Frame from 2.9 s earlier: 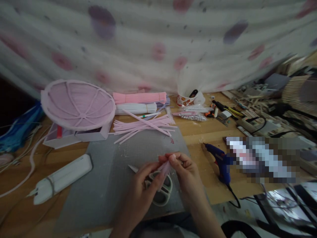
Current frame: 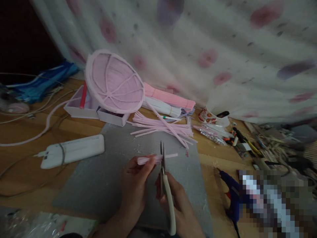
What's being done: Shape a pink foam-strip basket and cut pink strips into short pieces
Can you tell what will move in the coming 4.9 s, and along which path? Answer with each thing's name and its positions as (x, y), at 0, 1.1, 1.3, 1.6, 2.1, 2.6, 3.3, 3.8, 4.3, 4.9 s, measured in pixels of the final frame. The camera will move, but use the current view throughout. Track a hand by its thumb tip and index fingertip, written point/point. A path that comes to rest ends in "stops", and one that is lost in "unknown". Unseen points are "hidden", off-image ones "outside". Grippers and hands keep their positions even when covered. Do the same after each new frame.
white-handled scissors: (165, 184) (177, 170) (177, 173) stops
bunch of short pink strips: (151, 160) (137, 154) (151, 163) (163, 177) (177, 184) (139, 164) (128, 158) (123, 152) (121, 154) (124, 159)
long pink strip: hidden hidden hidden hidden hidden hidden hidden hidden (172, 113) (179, 112)
left hand: (154, 157)/(151, 158) (140, 152)/(137, 152) (155, 162)/(150, 159) (173, 180)/(167, 179) (184, 185)/(180, 185) (144, 161)/(141, 158) (124, 158)/(131, 158) (121, 153)/(125, 148) (119, 150)/(120, 152) (127, 159)/(125, 157)
right hand: (158, 194)/(154, 188) (182, 177)/(180, 171) (183, 178)/(179, 173) (169, 190)/(167, 188) (179, 191)/(175, 196) (188, 157)/(184, 161) (167, 124)/(170, 122) (167, 122)/(169, 120) (175, 120)/(175, 115) (179, 119)/(176, 117)

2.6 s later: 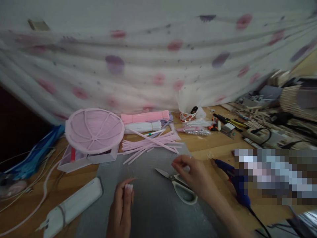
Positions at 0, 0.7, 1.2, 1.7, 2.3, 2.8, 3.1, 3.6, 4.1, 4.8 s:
bunch of short pink strips: (129, 190) (123, 188) (117, 185) (116, 187) (121, 192) (118, 193) stops
long pink strip: hidden hidden hidden (150, 129) (153, 127) (185, 120) (236, 110) (194, 192) (173, 180) (181, 182)
short pink strip pieces: hidden hidden hidden hidden hidden (123, 183) (153, 173) (154, 190) (158, 226) (158, 208)
left hand: (131, 185)/(133, 183) (119, 190)/(127, 187) (114, 187)/(119, 180) (112, 185)/(115, 186) (124, 190)/(121, 189) (124, 185)/(127, 185) (152, 169)/(155, 178) (158, 184)/(161, 184) (163, 212)/(169, 198) (166, 203)/(167, 202)
right hand: (173, 162)/(172, 168) (153, 140)/(155, 137) (150, 138)/(152, 135) (155, 134)/(154, 129) (156, 132)/(153, 132) unknown

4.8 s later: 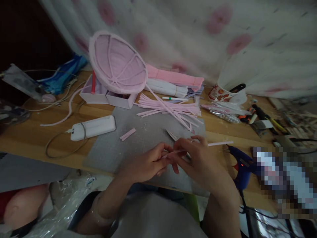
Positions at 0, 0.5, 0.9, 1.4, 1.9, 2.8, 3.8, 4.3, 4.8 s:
long pink strip: (198, 147) (178, 154) (179, 155) (184, 155) (185, 154) (178, 152) (177, 154) (175, 153) (177, 150)
left hand: (176, 156)/(175, 157) (171, 162)/(175, 159) (167, 170)/(177, 153) (167, 172)/(179, 148) (168, 169)/(177, 146) (164, 155)/(167, 135) (166, 163)/(165, 143) (163, 160)/(162, 139) (159, 155)/(165, 155)
right hand: (169, 153)/(174, 154) (175, 153)/(179, 156) (176, 152)/(180, 157) (172, 156)/(177, 160) (173, 154)/(176, 156) (180, 150)/(178, 150) (182, 156)/(178, 156) (180, 156)/(176, 156) (179, 152)/(178, 149)

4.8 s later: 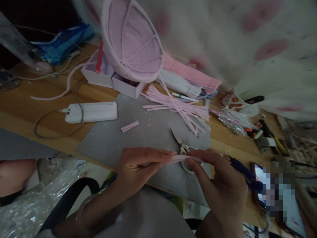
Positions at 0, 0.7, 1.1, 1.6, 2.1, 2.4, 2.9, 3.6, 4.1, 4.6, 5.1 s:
long pink strip: (188, 157) (184, 173) (181, 176) (179, 174) (177, 177) (182, 177) (193, 188) (183, 177) (191, 185) (179, 132) (171, 124)
short pink strip pieces: (176, 159) (183, 154) (182, 151) (181, 147) (181, 147) (188, 145) (194, 149) (202, 154) (203, 146) (173, 118) (167, 116)
left hand: (166, 159)/(176, 162) (167, 172)/(186, 173) (164, 172)/(180, 169) (162, 168)/(181, 155) (156, 168)/(174, 159) (161, 168)/(179, 162) (200, 152)/(208, 150) (195, 151)/(196, 159) (205, 159)/(202, 166) (182, 123)/(180, 128) (175, 124)/(181, 130)
right hand: (188, 159)/(188, 155) (184, 151)/(180, 143) (186, 148)/(176, 147) (182, 147)/(172, 140) (178, 147)/(174, 141) (186, 144)/(183, 138) (187, 152)/(182, 148) (218, 144)/(208, 145) (204, 140)/(200, 145) (180, 136)/(169, 130) (172, 130)/(163, 139)

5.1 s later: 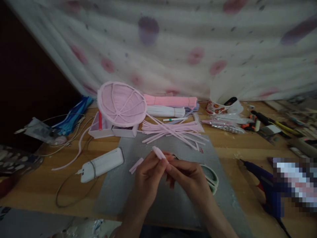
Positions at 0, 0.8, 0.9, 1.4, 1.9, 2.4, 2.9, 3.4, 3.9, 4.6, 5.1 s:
white-handled scissors: (204, 175) (204, 175) (204, 175) (204, 175) (204, 175) (204, 175) (194, 171) (196, 172) (205, 202) (201, 197) (199, 198)
long pink strip: (163, 159) (173, 177) (175, 181) (191, 183) (184, 180) (231, 174) (186, 145) (191, 146) (208, 143) (221, 160) (199, 161)
short pink strip pieces: (158, 153) (167, 177) (174, 183) (188, 183) (176, 183) (179, 182) (163, 163) (160, 164) (168, 164) (187, 178) (184, 176)
left hand: (166, 157)/(174, 159) (171, 180)/(174, 168) (177, 188)/(183, 179) (181, 182)/(190, 180) (172, 184)/(178, 180) (177, 185)/(187, 180) (164, 164)/(160, 160) (161, 163)/(159, 161) (169, 163)/(168, 163) (188, 175)/(186, 180) (185, 176)/(181, 178)
right hand: (164, 164)/(161, 174) (175, 181)/(178, 198) (177, 186)/(181, 203) (189, 187)/(181, 184) (192, 181)/(186, 182) (187, 181)/(180, 180) (198, 179)/(195, 175) (202, 178)/(203, 179) (191, 211)/(194, 202) (207, 226)/(194, 195) (191, 203)/(202, 202)

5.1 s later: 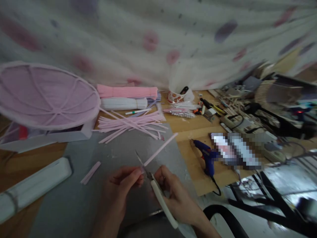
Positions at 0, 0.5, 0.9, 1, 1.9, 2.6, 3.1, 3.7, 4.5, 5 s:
white-handled scissors: (155, 186) (159, 168) stops
long pink strip: (161, 149) (160, 142) (160, 142) (160, 142) (160, 142) (160, 142) (160, 142) (160, 142) (156, 140) (166, 143)
short pink strip pieces: (141, 170) (148, 165) (157, 181) (154, 181) (145, 176) (142, 174) (133, 178) (124, 183) (100, 180) (105, 181)
left hand: (142, 169)/(139, 172) (150, 166)/(144, 166) (158, 182)/(164, 180) (157, 182)/(160, 181) (137, 171)/(134, 177) (133, 168)/(133, 167) (123, 170)/(123, 168) (117, 177)/(120, 172) (89, 174)/(91, 171) (91, 174)/(96, 171)
right hand: (146, 194)/(158, 188) (165, 176)/(161, 171) (163, 170)/(165, 185) (162, 170)/(166, 187) (156, 178)/(154, 185) (148, 176)/(146, 173) (144, 176)/(140, 172) (128, 181)/(127, 185) (149, 140)/(151, 139) (164, 147)/(163, 149)

